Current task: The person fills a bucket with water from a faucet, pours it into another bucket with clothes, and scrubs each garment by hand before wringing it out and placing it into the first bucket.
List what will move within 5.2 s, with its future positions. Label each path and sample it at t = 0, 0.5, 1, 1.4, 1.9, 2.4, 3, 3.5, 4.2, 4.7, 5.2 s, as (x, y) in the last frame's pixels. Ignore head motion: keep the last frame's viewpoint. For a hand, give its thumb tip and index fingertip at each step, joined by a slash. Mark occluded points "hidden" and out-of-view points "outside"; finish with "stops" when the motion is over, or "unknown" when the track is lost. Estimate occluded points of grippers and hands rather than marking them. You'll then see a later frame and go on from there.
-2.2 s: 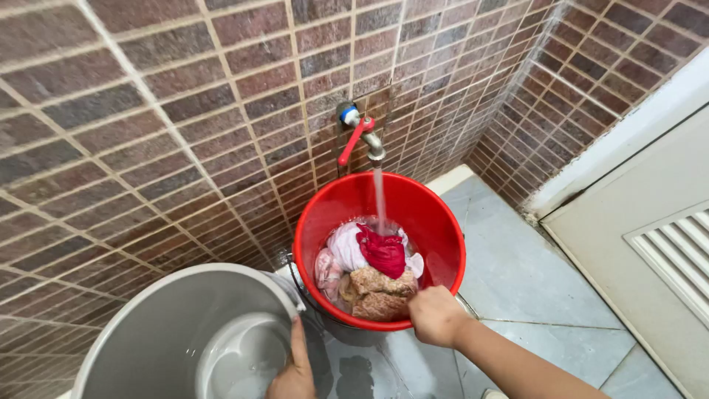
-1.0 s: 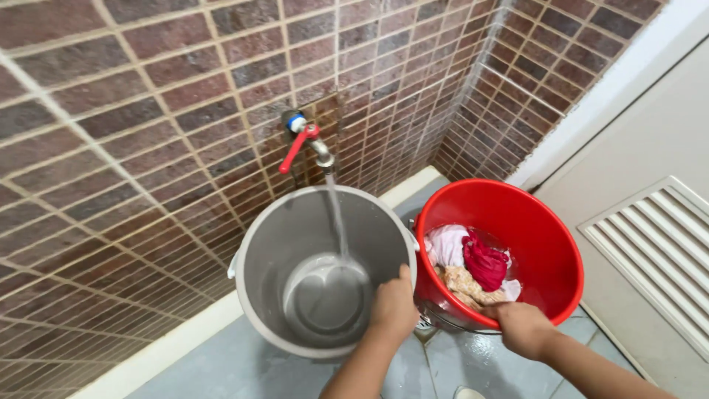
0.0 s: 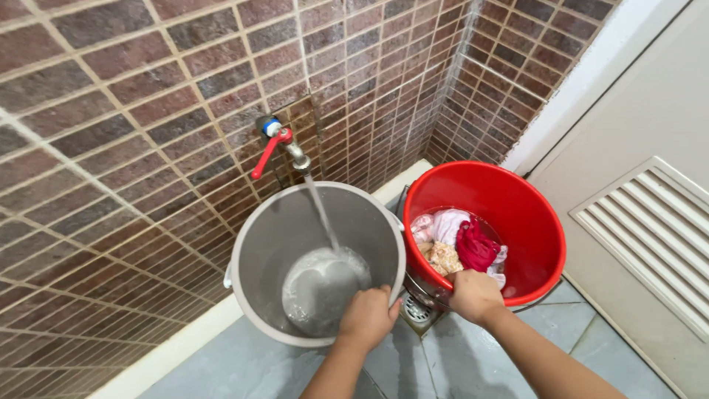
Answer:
red plastic bucket: (483, 237) (484, 308) outside outside outside outside outside outside outside outside outside
gray plastic bucket: (317, 264) (309, 269) (309, 276) stops
beige patterned garment: (442, 258) (442, 258) (442, 258) (442, 258) (442, 258) (442, 258) (442, 258) (442, 258) outside outside outside
left hand: (399, 299)/(387, 300) (398, 291)/(382, 297) outside outside outside outside outside outside outside/(148, 385) outside/(202, 366) (199, 395)/(189, 392)
right hand: (450, 296)/(448, 291) (463, 392)/(456, 383) outside/(450, 368) outside/(462, 391) outside/(285, 394) (265, 383)/(274, 373) (266, 353)/(272, 345) (259, 352)/(271, 331) (252, 344)/(255, 333) (211, 377)/(199, 342) (207, 368)/(200, 346)

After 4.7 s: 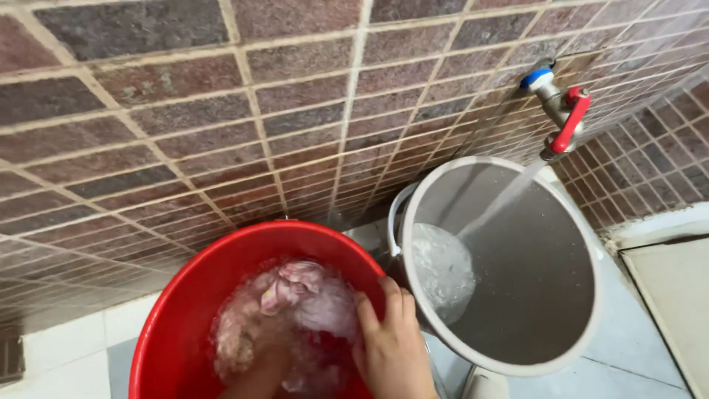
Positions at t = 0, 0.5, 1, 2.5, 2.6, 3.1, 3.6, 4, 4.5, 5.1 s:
red plastic bucket: (271, 332) (271, 367) (283, 352) (285, 388) (288, 390) (294, 398) outside outside outside outside
left hand: (313, 357)/(288, 302) (308, 343)/(292, 333) (301, 391)/(314, 312) outside outside/(324, 397) outside/(330, 387) (325, 390)/(321, 378) (326, 383)/(323, 374) (323, 392)/(322, 379) (319, 388)/(318, 375)
right hand: (361, 339)/(359, 293) (363, 328)/(361, 299) (366, 333)/(365, 308) outside/(374, 358) outside/(372, 353) outside/(375, 352) (385, 397)/(375, 345) (385, 389)/(374, 342) (383, 396)/(373, 339) (380, 391)/(365, 336)

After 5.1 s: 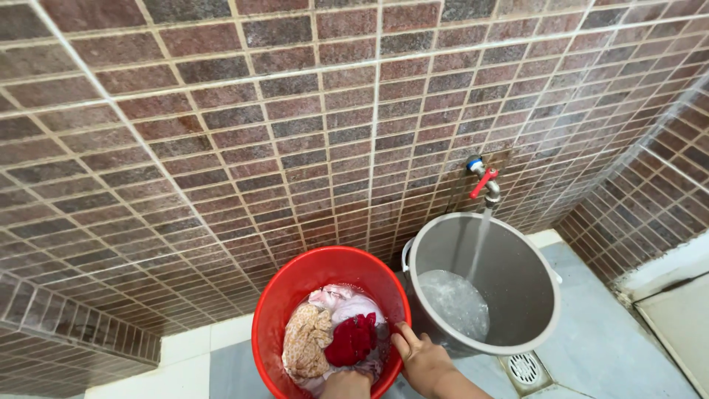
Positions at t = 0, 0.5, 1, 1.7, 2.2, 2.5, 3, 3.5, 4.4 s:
left hand: (364, 388)/(363, 382) (372, 383)/(367, 381) (375, 374)/(369, 375) (314, 356)/(295, 315) (320, 361)/(301, 333) (318, 366)/(300, 344) (315, 363)/(301, 351) (314, 360)/(304, 351) (316, 363)/(307, 369)
right hand: (407, 371)/(396, 335) (417, 364)/(397, 328) (352, 297)/(338, 264) (375, 352)/(375, 304) (371, 372)/(370, 319) (370, 378)/(367, 321) (366, 370)/(372, 313) (365, 366)/(372, 310) (460, 321)/(469, 296)

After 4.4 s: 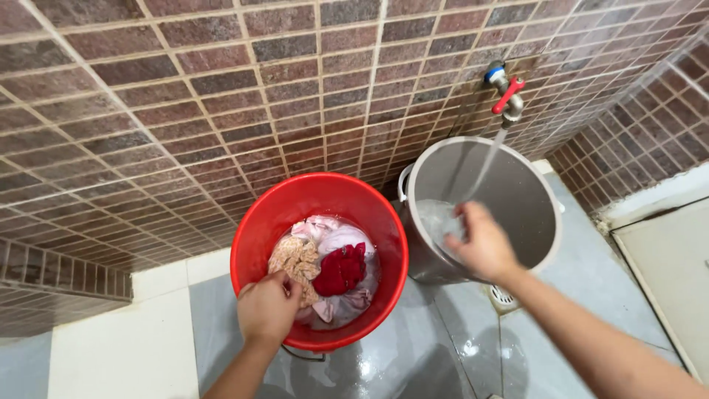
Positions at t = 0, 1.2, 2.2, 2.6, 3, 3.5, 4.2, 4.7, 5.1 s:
gray plastic bucket: (483, 209) (483, 209) (483, 209) (483, 209) (489, 210) (519, 230) (484, 257) (474, 262) (451, 238)
red faucet handle: (507, 95) (507, 95) (509, 85) (494, 70) (499, 59) stops
left hand: (296, 284)/(287, 289) (293, 277)/(285, 283) (291, 277)/(283, 282) (293, 278)/(284, 284) (295, 273)/(287, 280) (285, 268)/(278, 274) (289, 265)/(268, 238) (291, 259)/(272, 238) (288, 265)/(276, 240)
right hand: (449, 239)/(459, 214) (499, 141)/(491, 137) (498, 111)/(503, 92) (482, 99)/(491, 62) (498, 281)/(483, 272) (599, 223)/(566, 206) (490, 238)/(498, 237) (379, 230)/(397, 224) (306, 245)/(312, 237)

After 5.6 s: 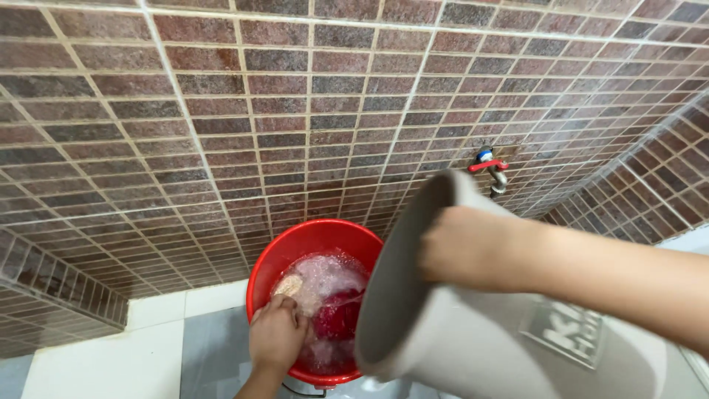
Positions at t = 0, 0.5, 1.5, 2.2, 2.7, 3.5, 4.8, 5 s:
gray plastic bucket: (476, 305) (508, 298) (476, 278) stops
red faucet handle: (487, 165) (487, 165) (485, 172) (490, 184) (483, 182) (484, 185) (498, 184) (498, 184)
left hand: (301, 313)/(295, 309) (306, 316)/(299, 316) (302, 324)/(296, 327) (303, 324)/(297, 328) (302, 325)/(296, 329) (301, 325)/(294, 329) (309, 327)/(301, 330) (311, 330)/(304, 333)
right hand: (449, 269)/(455, 271) (562, 330)/(543, 324) (463, 175)/(473, 187) (473, 196)/(485, 193) (468, 188)/(481, 193) (471, 190)/(483, 194) (365, 345)/(374, 347) (367, 344)/(377, 346)

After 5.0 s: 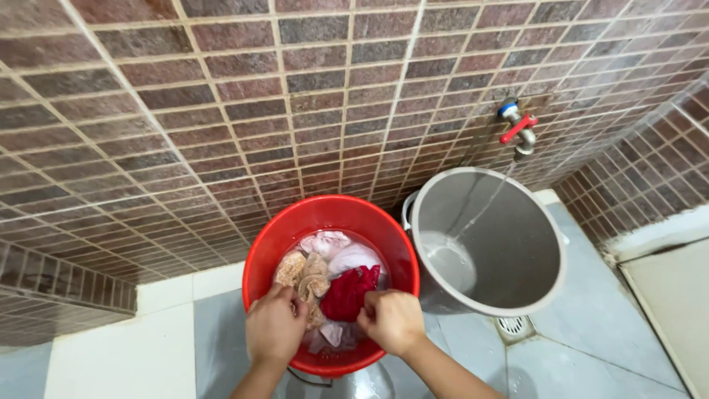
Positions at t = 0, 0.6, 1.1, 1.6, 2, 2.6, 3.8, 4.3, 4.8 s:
pale lilac garment: (353, 258) (353, 258) (353, 258) (353, 258) (353, 258) (358, 264) (355, 281) (366, 275) (374, 257)
beige patterned garment: (302, 277) (302, 277) (302, 277) (302, 277) (298, 280) (294, 290) (305, 276) stops
dark red garment: (348, 293) (348, 293) (348, 293) (348, 293) (345, 298) (331, 312) (349, 238) stops
left hand: (302, 302)/(295, 305) (301, 303)/(294, 306) (300, 302)/(294, 304) (302, 301)/(294, 306) (321, 332)/(304, 279) (318, 316)/(309, 282) (340, 336)/(339, 318) (360, 314)/(352, 314) (370, 235)/(373, 248)
right hand: (363, 314)/(374, 316) (363, 318)/(374, 319) (361, 317)/(373, 320) (358, 317)/(372, 314) (356, 328)/(366, 276) (335, 330)/(340, 313) (372, 291)/(374, 283) (388, 267)/(391, 262) (375, 281)/(373, 247)

